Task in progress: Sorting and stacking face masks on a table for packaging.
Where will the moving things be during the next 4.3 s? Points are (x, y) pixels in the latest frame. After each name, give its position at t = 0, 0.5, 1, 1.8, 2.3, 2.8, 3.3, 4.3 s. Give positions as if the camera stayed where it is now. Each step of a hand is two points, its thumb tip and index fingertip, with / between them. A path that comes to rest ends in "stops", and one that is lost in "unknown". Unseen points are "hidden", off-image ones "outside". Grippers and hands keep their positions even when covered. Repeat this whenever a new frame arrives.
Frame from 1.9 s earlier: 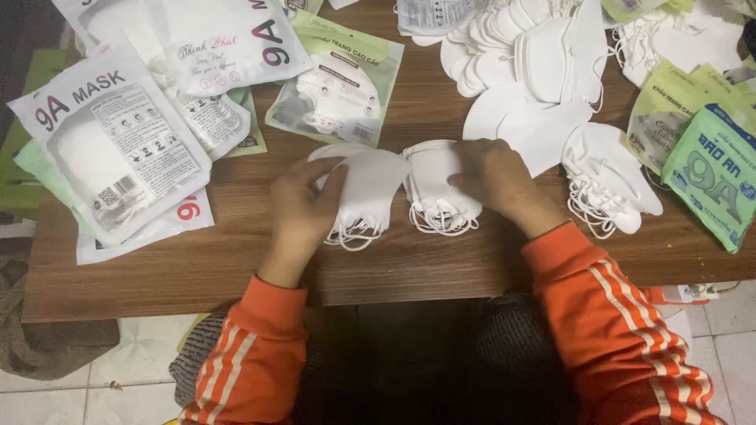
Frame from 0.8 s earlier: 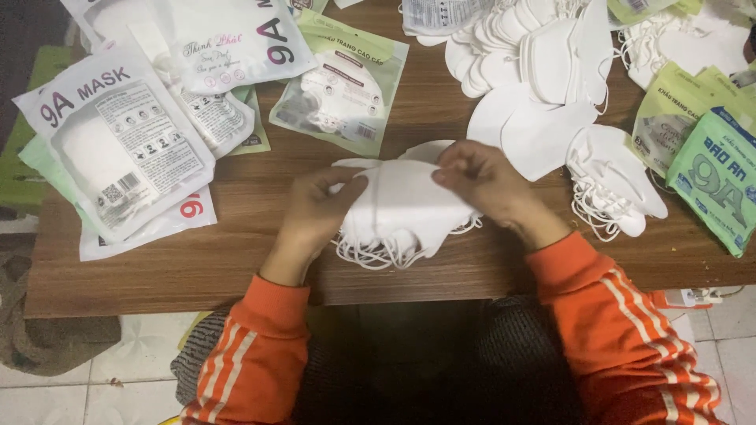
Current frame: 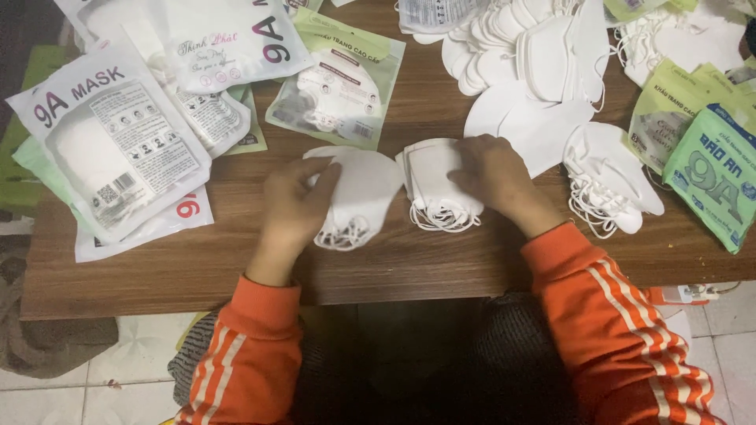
stack of white face masks: (357, 195) (358, 198) (360, 197) (354, 191) (363, 198) (357, 196) (372, 214) (363, 194)
white folded face mask: (442, 175) (445, 178) (447, 173) (361, 184) hidden hidden hidden hidden
white folded face mask: hidden hidden hidden (444, 177) (447, 176) (449, 177) (405, 206) (376, 185)
left hand: (339, 165)/(340, 159) (347, 168)/(346, 164) (349, 169)/(347, 163) (334, 162)/(332, 158) (344, 166)/(348, 164) (343, 173)/(341, 172) (362, 173)/(365, 169) (342, 165)/(342, 159)
right hand: (453, 175)/(454, 146) (461, 170)/(465, 148) (475, 149)/(472, 138) (449, 163)/(451, 139) (457, 175)/(461, 148) (461, 158)/(463, 149) (418, 181)/(421, 172) (457, 179)/(460, 150)

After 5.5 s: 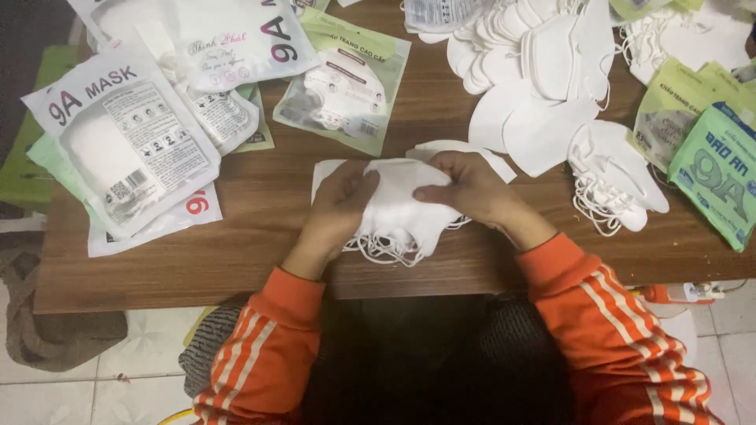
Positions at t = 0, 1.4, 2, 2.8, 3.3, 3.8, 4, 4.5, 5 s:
stack of white face masks: (387, 209) (367, 188) (380, 197) (373, 192) (391, 209) (391, 205) (386, 201) stops
white folded face mask: hidden (457, 177) (395, 188) hidden hidden hidden hidden hidden hidden
white folded face mask: hidden hidden hidden (469, 163) (423, 203) (407, 197) hidden hidden hidden
left hand: (374, 172)/(377, 165) (349, 170)/(350, 153) (365, 172)/(362, 170) (357, 164)/(355, 160) (377, 175)/(378, 171) (374, 176)/(375, 175) (366, 172)/(366, 170) stops
right hand: (408, 193)/(414, 178) (475, 156)/(478, 144) (445, 168)/(443, 155) (484, 149)/(486, 138) (431, 184)/(432, 174) (429, 175)/(432, 162) (460, 169)/(463, 148) (463, 177)/(470, 141) (468, 161)/(473, 145)

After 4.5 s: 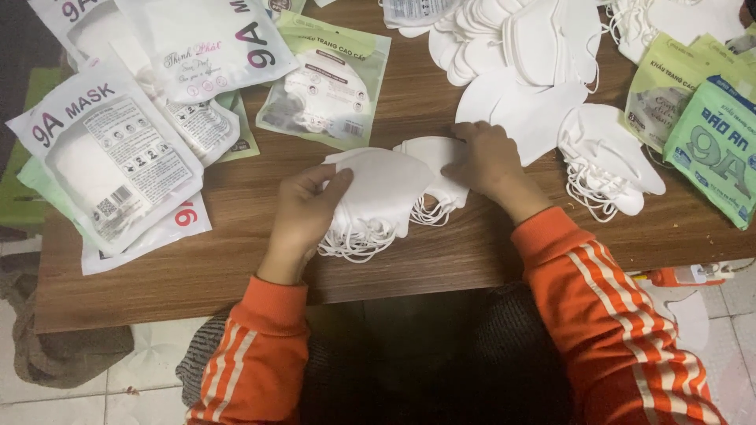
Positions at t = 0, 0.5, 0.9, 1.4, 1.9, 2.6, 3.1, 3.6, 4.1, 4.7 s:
stack of white face masks: (373, 197) (368, 197) (364, 195) (378, 203) (356, 188) (354, 188) (374, 199) (360, 190) (358, 190) (352, 189)
white folded face mask: (439, 169) (440, 167) (451, 156) (398, 197) hidden hidden hidden hidden hidden hidden
white folded face mask: hidden hidden hidden hidden (432, 171) (453, 126) (396, 188) (372, 176) hidden hidden
white folded face mask: hidden hidden hidden hidden hidden (438, 193) (438, 193) (438, 193) (434, 180) (448, 136)
left hand: (348, 168)/(351, 166) (346, 166)/(349, 164) (346, 167)/(349, 164) (363, 174)/(364, 170) (325, 161)/(329, 152) (330, 163)/(329, 157) (356, 168)/(354, 163) (344, 165)/(344, 157) (338, 162)/(338, 156) (328, 163)/(328, 158)
right hand: (450, 168)/(456, 131) (455, 152)/(459, 135) (465, 135)/(469, 125) (404, 175)/(405, 166) (453, 167)/(457, 143) (484, 113)/(484, 106) (415, 164)/(413, 157) (448, 151)/(449, 138) (452, 169)/(456, 148) (489, 104)/(491, 88)

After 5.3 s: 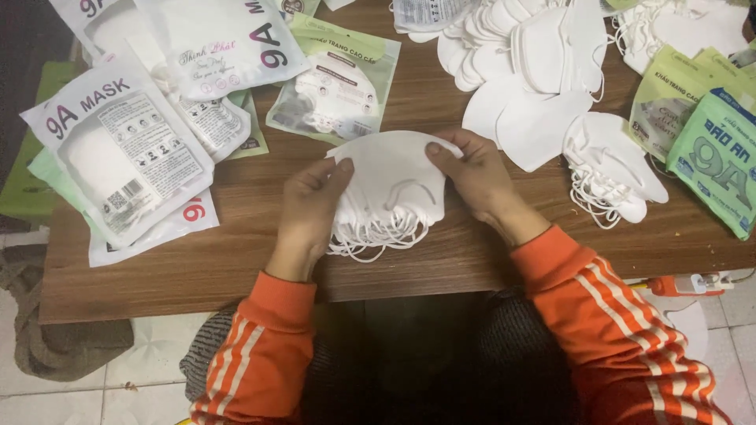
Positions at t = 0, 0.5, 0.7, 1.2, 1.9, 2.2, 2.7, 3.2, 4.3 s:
stack of white face masks: (379, 197) (380, 196) (373, 195) (383, 191) (395, 200) (416, 175) (418, 180) (421, 178) (395, 169)
white folded face mask: (399, 175) (398, 173) (418, 146) (397, 170) hidden hidden hidden hidden hidden
left hand: (351, 158)/(355, 155) (354, 161)/(356, 161) (348, 157)/(351, 158) (367, 163)/(359, 156) (357, 167)/(369, 152) (430, 228)/(390, 148) (435, 202)/(412, 145) (408, 196)/(395, 171) (383, 186)/(361, 141)
right hand: (426, 145)/(421, 143) (429, 143)/(420, 140) (468, 120)/(457, 114) (425, 151)/(413, 154) (397, 201)/(394, 166) (432, 192)/(425, 165) (424, 194)/(419, 163) (432, 202)/(421, 179) (454, 141)/(451, 103)

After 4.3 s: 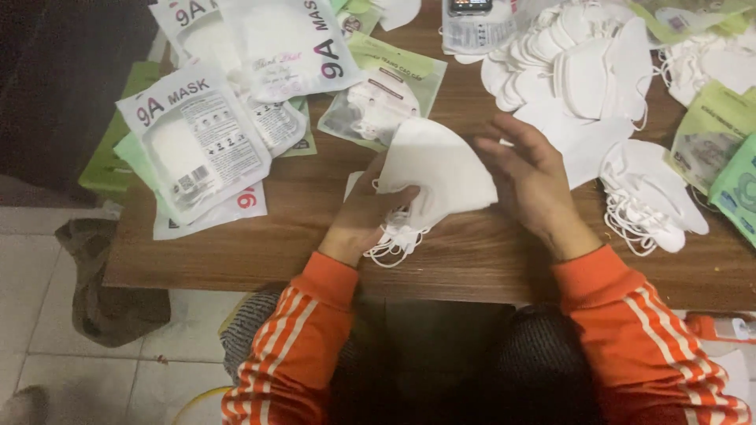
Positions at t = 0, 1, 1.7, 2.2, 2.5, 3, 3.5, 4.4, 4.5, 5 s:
stack of white face masks: (432, 175) (414, 209) (409, 213) (410, 213) stops
left hand: (420, 189)/(403, 148) (384, 156)/(398, 163) (392, 152)/(407, 163) (391, 158)/(406, 172) stops
right hand: (490, 153)/(490, 118) (438, 209)/(428, 179) (447, 204)/(424, 198) (424, 228)/(422, 196) (437, 210)/(431, 168) (426, 222)/(421, 195) (438, 205)/(426, 187) (428, 220)/(425, 186) (425, 222)/(424, 185) (439, 206)/(425, 186)

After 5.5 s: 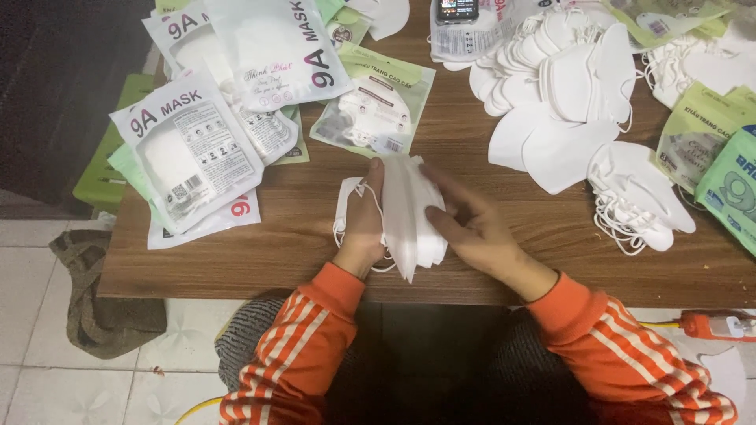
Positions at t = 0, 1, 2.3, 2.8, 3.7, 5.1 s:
stack of white face masks: (409, 216) (408, 214) (410, 214) (409, 212) (481, 149) (464, 178)
left hand: (382, 156)/(402, 171) (380, 156)/(397, 169) (377, 160)/(391, 173) (378, 157)/(392, 173) (394, 209)/(388, 162) (439, 212)/(451, 189)
right hand: (427, 206)/(416, 172) (419, 218)/(413, 197) (432, 204)/(416, 194) (427, 202)/(415, 176) (502, 155)/(500, 129) (594, 172)/(593, 148)

